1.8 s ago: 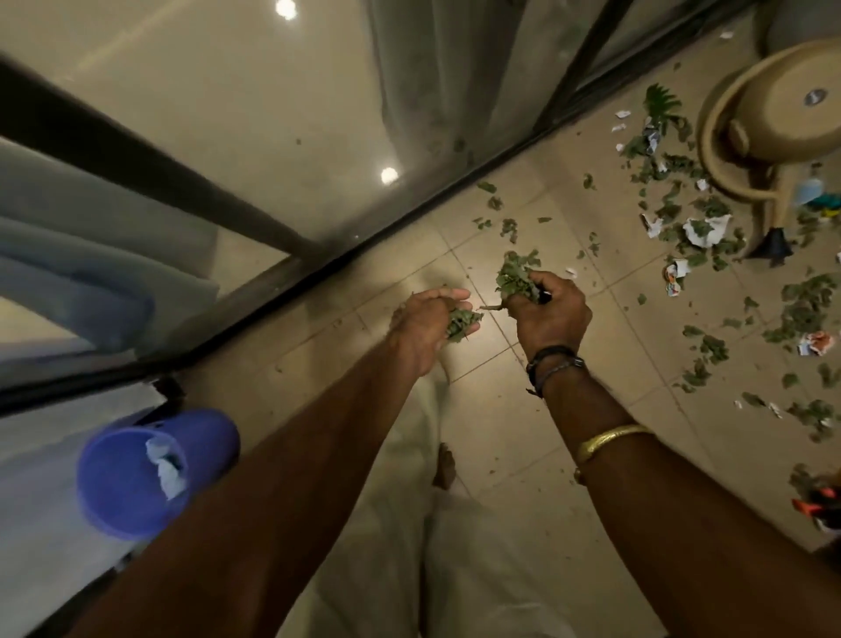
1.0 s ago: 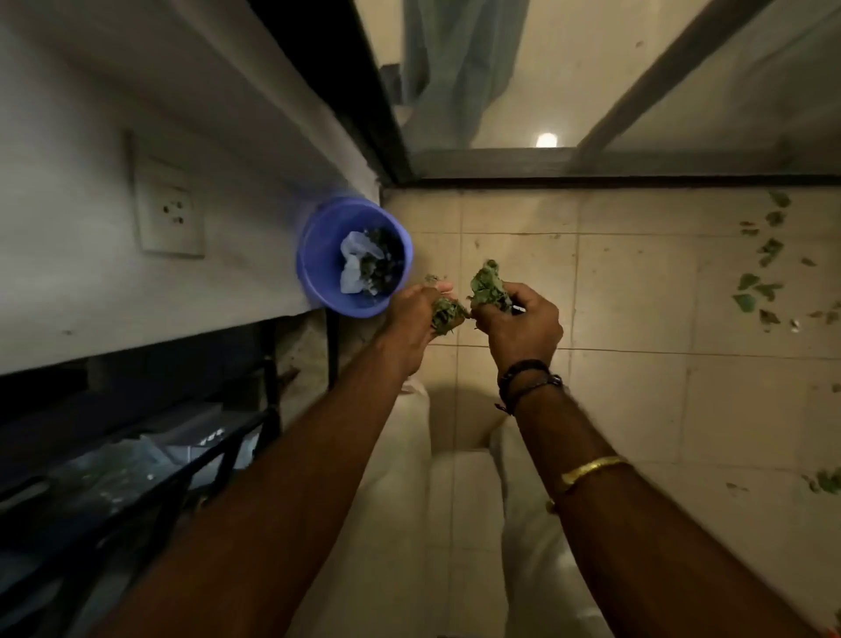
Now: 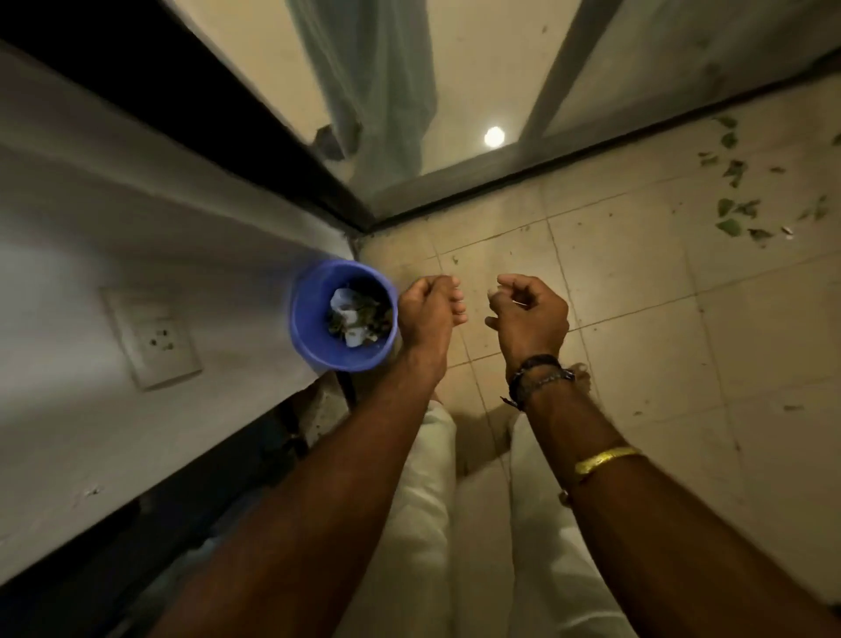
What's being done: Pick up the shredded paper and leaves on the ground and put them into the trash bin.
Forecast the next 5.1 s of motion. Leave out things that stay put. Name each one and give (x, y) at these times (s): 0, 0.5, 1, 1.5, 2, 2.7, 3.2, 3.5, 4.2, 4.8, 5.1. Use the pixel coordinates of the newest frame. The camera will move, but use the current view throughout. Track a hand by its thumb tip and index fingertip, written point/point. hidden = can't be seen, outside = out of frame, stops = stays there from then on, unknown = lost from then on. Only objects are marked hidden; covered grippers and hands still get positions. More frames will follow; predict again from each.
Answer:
handful of green leaf scraps: hidden hidden hidden hidden hidden (799, 230) (768, 215) (777, 217) (773, 175) (739, 193) (747, 216)
left hand: (446, 282)/(459, 285) (757, 213)/(762, 227) outside outside (814, 228)/(824, 244) (805, 211)/(817, 217) (773, 194)/(788, 201) (786, 196)/(799, 203) (783, 167)/(793, 165) (752, 184)/(758, 182) (758, 199)/(776, 202)
right hand: (500, 295)/(499, 279) (827, 246)/outside outside outside (840, 267)/outside outside (789, 238)/(785, 230) (817, 216)/(820, 212) (815, 164)/(816, 152) (781, 206)/(776, 199) (759, 217)/(767, 205)

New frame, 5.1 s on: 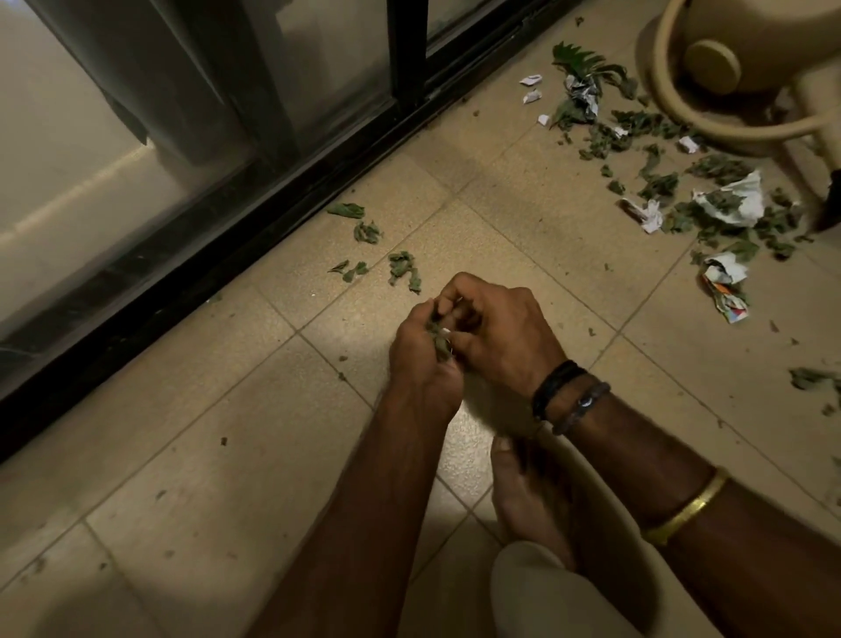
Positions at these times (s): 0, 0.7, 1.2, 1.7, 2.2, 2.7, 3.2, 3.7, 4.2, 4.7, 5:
handful of green leaf scraps: (440, 339) (363, 353) (389, 342) (356, 327) (353, 319) (316, 315) (314, 310) (293, 314) (285, 322) (256, 339) (161, 412)
pinch of green leaf bits: hidden hidden hidden hidden hidden hidden (361, 224) (358, 254) (340, 271) (361, 301) (295, 294)
left hand: (439, 304)/(464, 298) (358, 326)/(368, 314) (373, 316)/(391, 306) (359, 301)/(361, 295) (341, 287)/(351, 278) (312, 285)/(318, 281) (310, 279)/(313, 275) (287, 287)/(291, 281) (277, 293)/(280, 288) (246, 307)/(250, 301) (144, 359)/(151, 345)
right hand: (451, 337)/(441, 316) (422, 356)/(411, 304) (418, 328)/(403, 324) (396, 274)/(390, 250) (347, 287)/(351, 278) (349, 271)/(345, 273) (356, 228)/(347, 214) (377, 255)/(363, 257) (359, 274)/(342, 261) (374, 294)/(358, 294) (321, 307)/(284, 289)

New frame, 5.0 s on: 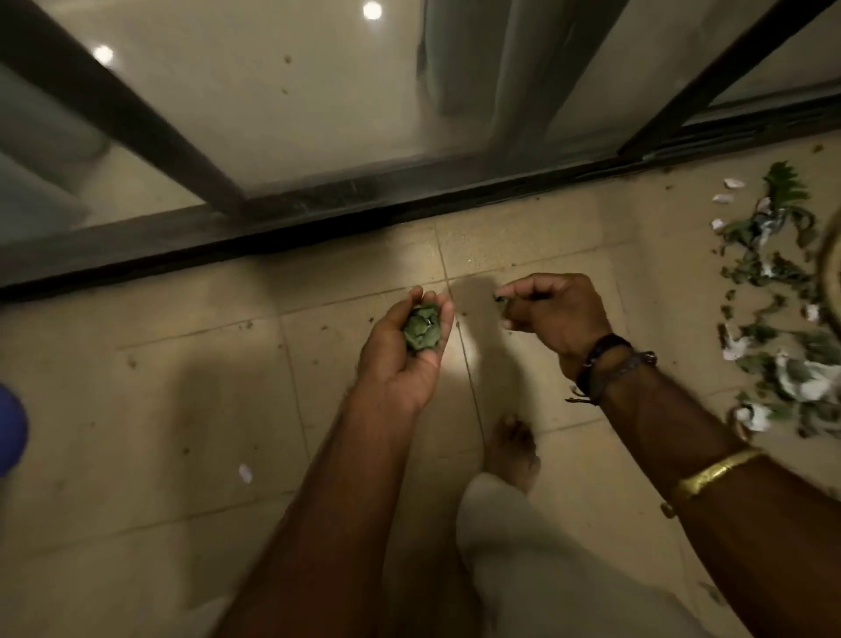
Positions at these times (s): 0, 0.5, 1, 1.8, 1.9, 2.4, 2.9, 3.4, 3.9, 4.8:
handful of green leaf scraps: (422, 328) outside outside hidden hidden hidden hidden hidden hidden hidden
pinch of green leaf bits: (501, 299) outside outside hidden hidden hidden hidden hidden hidden hidden
left hand: (425, 297)/(433, 293) outside outside unknown
right hand: (508, 312)/(499, 295) outside outside unknown

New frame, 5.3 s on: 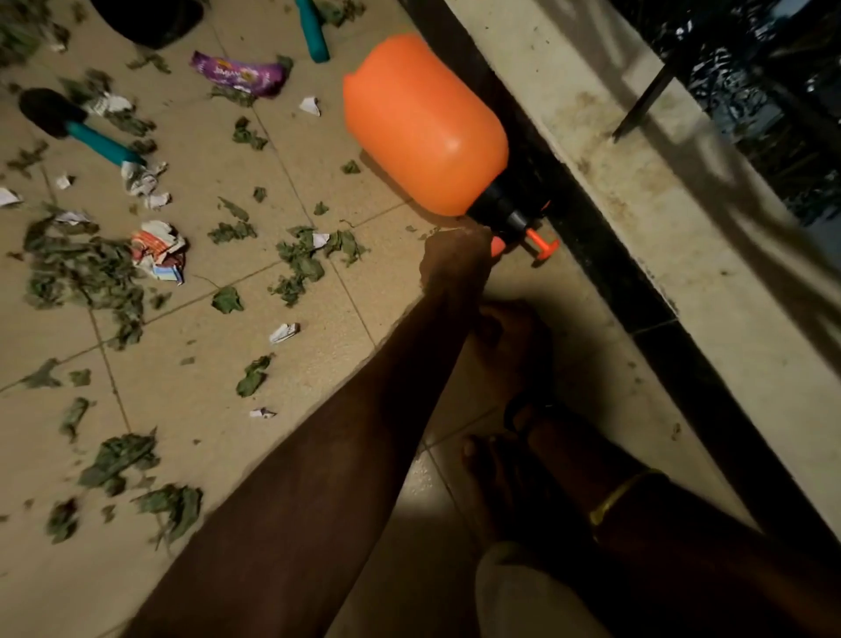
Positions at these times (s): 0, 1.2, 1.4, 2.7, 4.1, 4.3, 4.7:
handful of leaves and white paper scraps: hidden (352, 300) (340, 324) (290, 317) (236, 319) (235, 326) (244, 328)
left hand: (474, 236)/(481, 239) (351, 294)/(348, 274) (340, 312)/(330, 302) (278, 308)/(287, 287) (215, 303)/(221, 286) (214, 309)/(221, 290) (212, 304)/(254, 291)
right hand: (468, 318)/(470, 315) (402, 317)/(401, 273) (430, 301)/(426, 282) (392, 295)/(399, 295) (283, 273)/(279, 259) (321, 264)/(308, 266) (244, 314)/(231, 302)

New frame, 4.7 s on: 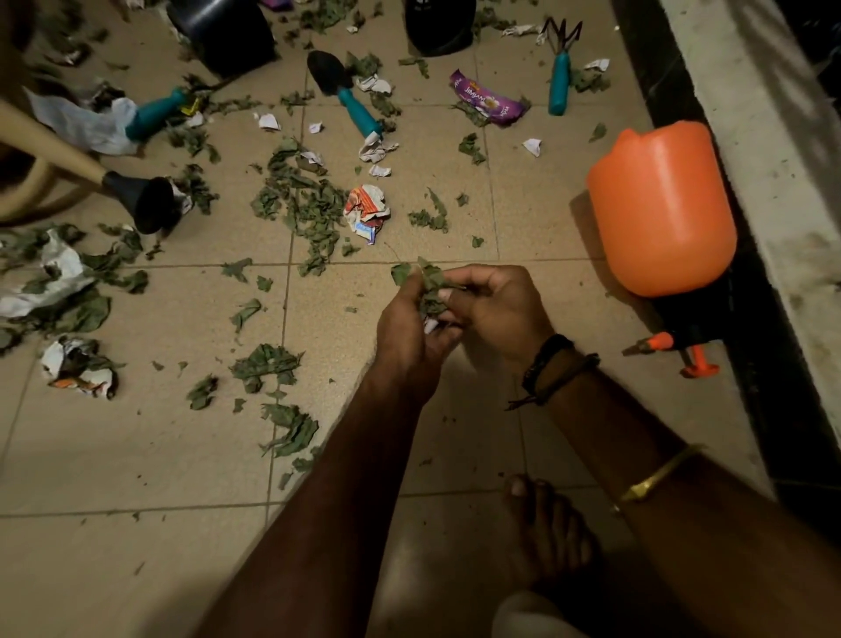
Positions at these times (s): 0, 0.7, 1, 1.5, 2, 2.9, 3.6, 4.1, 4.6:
handful of leaves and white paper scraps: (431, 305) (421, 315) (416, 320) (421, 338) (364, 327) (415, 359) (331, 347) (296, 359) (366, 366)
left hand: (421, 274)/(451, 278) (425, 285)/(432, 285) (421, 291)/(426, 287) (427, 293)/(439, 293) (364, 291)/(373, 293) (417, 321)/(441, 320) (328, 312)/(336, 312) (292, 325)/(298, 324) (356, 325)/(377, 323)
right hand: (444, 294)/(437, 279) (527, 293)/(516, 266) (510, 330)/(501, 330) (429, 312)/(426, 289) (466, 289)/(462, 292) (433, 329)/(425, 321) (492, 347)/(477, 352) (387, 381)/(391, 372) (356, 348)/(356, 339)

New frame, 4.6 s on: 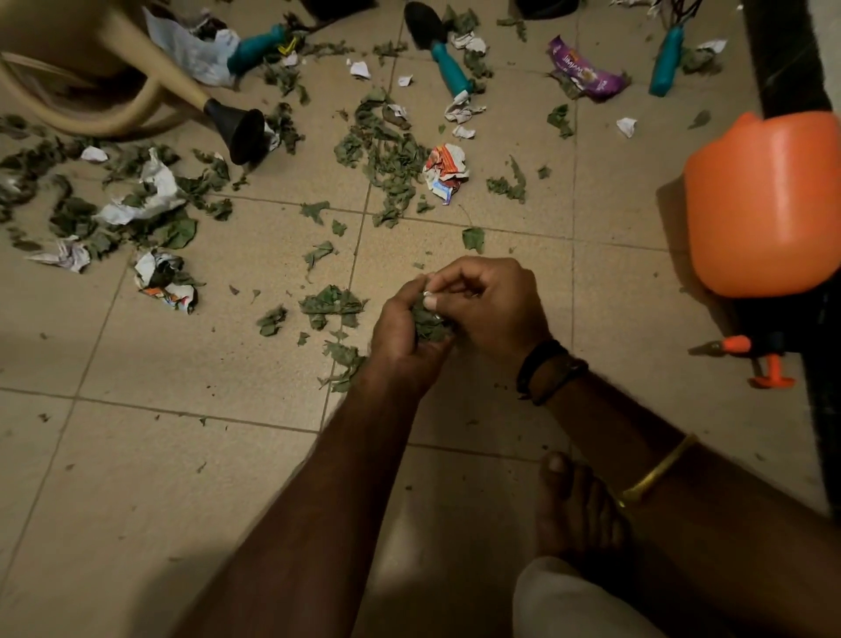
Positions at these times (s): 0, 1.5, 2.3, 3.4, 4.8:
handful of leaves and white paper scraps: (431, 320) (199, 359) (229, 350) outside hidden
clump of wilted green leaves: (331, 305) hidden (344, 379) (346, 130) hidden
left hand: (429, 278)/(446, 280) (181, 331)/(190, 327) (212, 319)/(221, 316) outside unknown
right hand: (431, 297)/(433, 289) (272, 344)/(254, 322) (350, 381)/(324, 372) (311, 108)/(337, 95) unknown

